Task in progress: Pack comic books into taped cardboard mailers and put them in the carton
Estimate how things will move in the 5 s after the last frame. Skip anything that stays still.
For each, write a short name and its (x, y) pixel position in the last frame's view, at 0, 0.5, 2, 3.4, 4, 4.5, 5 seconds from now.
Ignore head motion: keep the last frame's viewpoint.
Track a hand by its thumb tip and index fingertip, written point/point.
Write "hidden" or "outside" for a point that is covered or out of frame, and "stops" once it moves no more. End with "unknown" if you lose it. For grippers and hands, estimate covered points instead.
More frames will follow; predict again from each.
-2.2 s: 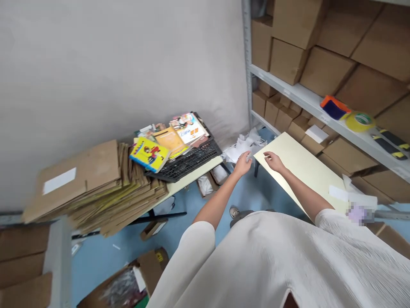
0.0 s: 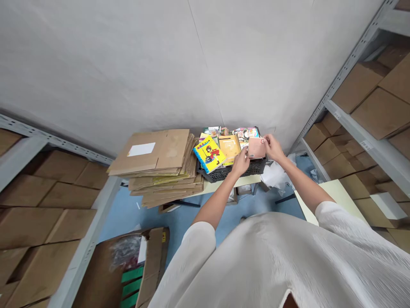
small pink comic book: (257, 148) (264, 160) (382, 304) outside (330, 299) (334, 290) (338, 290)
left hand: (173, 156)/(175, 145) (177, 151)/(177, 144) (264, 196)/(267, 196) unknown
right hand: (189, 138)/(188, 138) (192, 143)/(191, 143) (273, 202)/(273, 200) (250, 205)/(251, 203) (242, 208)/(242, 202) (241, 204)/(245, 198) (244, 203)/(248, 196)

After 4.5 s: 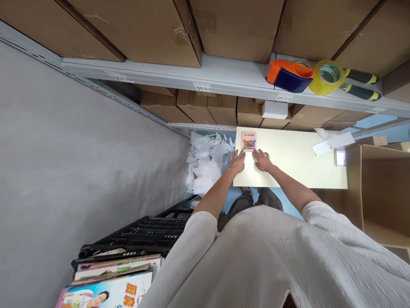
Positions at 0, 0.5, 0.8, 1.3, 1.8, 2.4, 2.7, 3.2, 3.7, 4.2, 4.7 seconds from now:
small pink comic book: (249, 141) (249, 139) (260, 143) stops
black and yellow utility knife: (361, 92) (361, 92) (361, 92) (361, 92) (361, 92) (366, 113) (364, 125) (308, 168) (297, 167) (300, 157) (286, 122)
left hand: (168, 162)/(172, 150) (167, 160)/(172, 149) (165, 162)/(167, 151) (174, 165)/(175, 153) (199, 161)/(201, 150) (204, 161)/(206, 153) (205, 162)/(207, 154) (201, 169)/(202, 161) (196, 174)/(197, 166) (194, 170)/(194, 161) (166, 175)/(162, 165)
right hand: (182, 162)/(177, 151) (181, 159)/(177, 148) (185, 159)/(181, 149) (196, 158)/(190, 149) (256, 126)/(253, 115) (271, 95)/(270, 90) (272, 110)/(274, 99) (230, 157)/(231, 154) (225, 161)/(228, 158) (225, 158)/(224, 152) (191, 157)/(187, 155)

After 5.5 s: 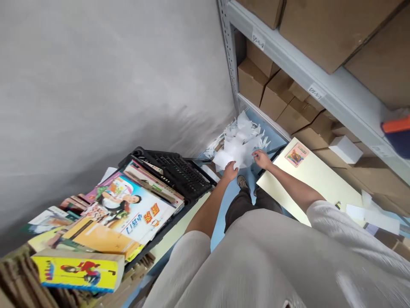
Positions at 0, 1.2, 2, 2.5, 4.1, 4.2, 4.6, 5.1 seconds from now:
white foam wrapping sheet: (229, 157) (193, 144) (223, 141) (263, 182) (269, 233) (270, 234) (274, 242) (269, 247)
right hand: (180, 155)/(176, 154) (156, 160)/(154, 158) (165, 142)/(167, 143) (196, 151)/(198, 154) (196, 178)/(196, 174) (197, 176)/(196, 174) (203, 178)/(203, 175) (219, 191)/(222, 188)

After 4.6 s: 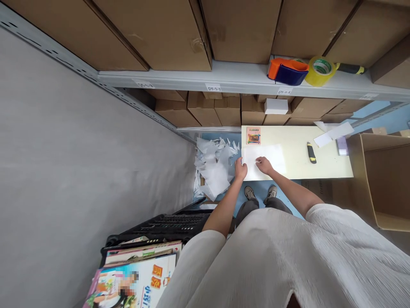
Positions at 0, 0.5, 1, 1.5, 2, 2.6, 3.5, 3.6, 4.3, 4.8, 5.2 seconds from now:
white foam wrapping sheet: (258, 161) (259, 167) (248, 168) (261, 161) (250, 163) (255, 161) (257, 162) (257, 162) (256, 158) (256, 155) (262, 161)
left hand: (170, 163)/(169, 156) (184, 165)/(186, 160) (188, 158)/(186, 158) (181, 144)/(181, 146) (160, 150)/(160, 149) (163, 155)/(157, 149) (189, 163)/(190, 162) (189, 163)/(190, 162) (162, 154)/(161, 151) (185, 169)/(184, 160) (186, 169)/(182, 160)
right hand: (182, 161)/(181, 159) (202, 160)/(202, 156) (190, 160)/(189, 158) (199, 151)/(195, 155) (198, 154)/(197, 151) (200, 162)/(203, 156) (212, 160)/(211, 159) (213, 160)/(212, 156) (199, 165)/(200, 155) (199, 165)/(201, 155) (202, 167)/(205, 157)

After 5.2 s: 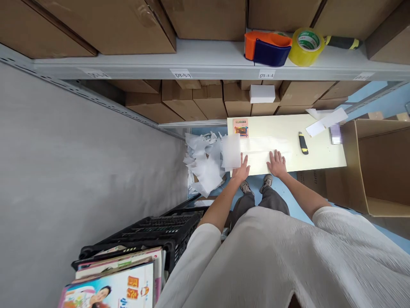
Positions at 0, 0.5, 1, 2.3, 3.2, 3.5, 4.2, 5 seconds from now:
small pink comic book: (241, 127) (241, 127) (241, 127) (231, 123) (262, 141) (268, 150) (263, 149) (264, 145)
white foam wrapping sheet: (255, 151) (247, 153) (249, 153) (249, 153) (249, 153) (249, 153) (252, 153) (251, 148)
left hand: (176, 164)/(172, 155) (165, 160)/(157, 149) (173, 167)/(173, 155) (165, 147)/(162, 136) (170, 152)/(169, 143) (175, 153)/(175, 144) (196, 159)/(191, 149) (197, 153)/(193, 143)
right hand: (193, 161)/(196, 150) (194, 161)/(197, 150) (193, 161)/(197, 148) (174, 138)/(174, 133) (199, 145)/(199, 146) (203, 153)/(202, 154) (211, 148)/(212, 143) (212, 136)/(212, 138)

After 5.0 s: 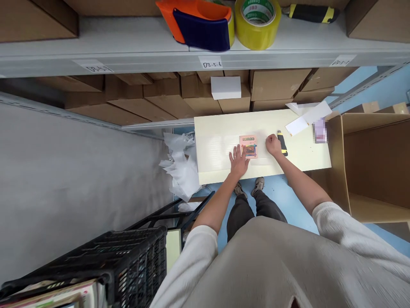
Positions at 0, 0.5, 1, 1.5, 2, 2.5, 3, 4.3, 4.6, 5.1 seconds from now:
small pink comic book: (249, 146) (248, 147) (247, 147) (249, 147) (249, 148) (245, 145) (230, 149) (258, 147) (262, 148) (262, 148)
white foam wrapping sheet: (232, 151) (231, 152) (226, 151) (226, 152) (227, 152) (222, 151) (216, 151) (230, 153) stops
left hand: (174, 157)/(170, 145) (172, 158)/(171, 147) (170, 158)/(169, 146) (172, 160)/(177, 150) (174, 153)/(175, 146) unknown
right hand: (192, 137)/(192, 138) (191, 142)/(192, 139) (176, 146)/(175, 144) (182, 142)/(180, 143) (180, 142)/(180, 142) (171, 140)/(172, 140) (160, 148)/(157, 146) (187, 144)/(188, 138) (189, 143)/(190, 137) (193, 144)/(194, 138)

